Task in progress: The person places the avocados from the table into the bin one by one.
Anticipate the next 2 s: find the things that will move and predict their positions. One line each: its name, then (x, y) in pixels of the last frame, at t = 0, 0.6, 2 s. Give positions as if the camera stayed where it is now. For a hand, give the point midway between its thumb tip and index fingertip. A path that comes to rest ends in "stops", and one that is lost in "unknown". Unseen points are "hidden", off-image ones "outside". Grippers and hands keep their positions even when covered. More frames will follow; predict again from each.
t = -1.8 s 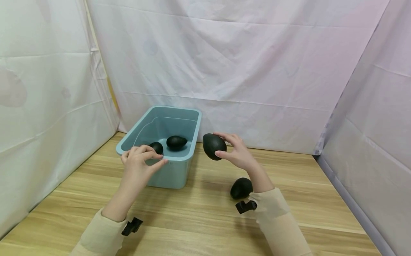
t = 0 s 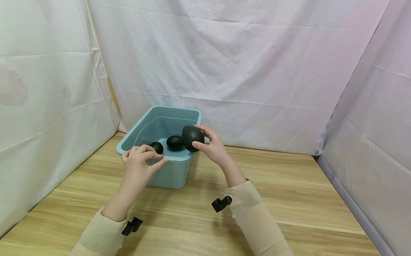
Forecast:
dark green avocado: (193, 139) (186, 136) (180, 138)
right hand: (193, 134) (186, 132) (180, 134)

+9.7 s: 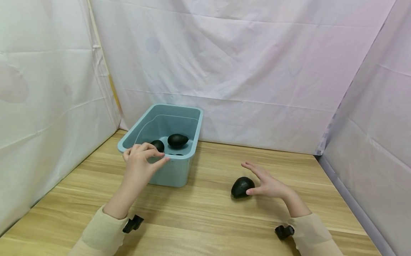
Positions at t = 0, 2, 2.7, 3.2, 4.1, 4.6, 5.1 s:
dark green avocado: (243, 188) (243, 188) (242, 188) (241, 187) (240, 182) (238, 180) (234, 176)
right hand: (245, 179) (243, 186) (242, 187) (241, 187) (239, 183) (237, 181) (233, 177)

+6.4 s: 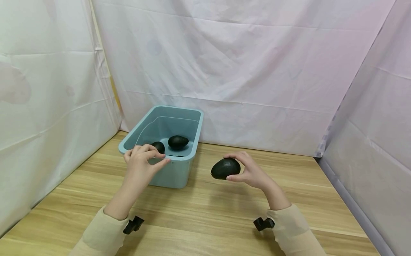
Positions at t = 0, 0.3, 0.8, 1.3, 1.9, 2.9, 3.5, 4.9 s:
dark green avocado: (226, 169) (224, 166) (221, 160) (218, 154) (214, 147) (201, 140) (190, 140) (177, 144)
right hand: (226, 169) (224, 166) (221, 160) (218, 154) (214, 147) (199, 139) (189, 139) (175, 142)

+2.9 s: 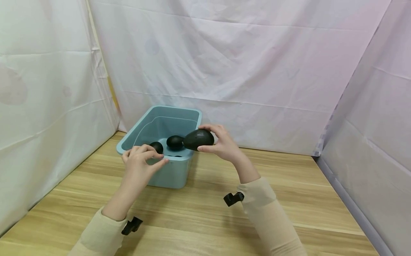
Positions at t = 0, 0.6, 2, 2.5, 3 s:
dark green avocado: (199, 140) (188, 140) (175, 144) (175, 145) (172, 152)
right hand: (198, 139) (187, 139) (173, 143) stops

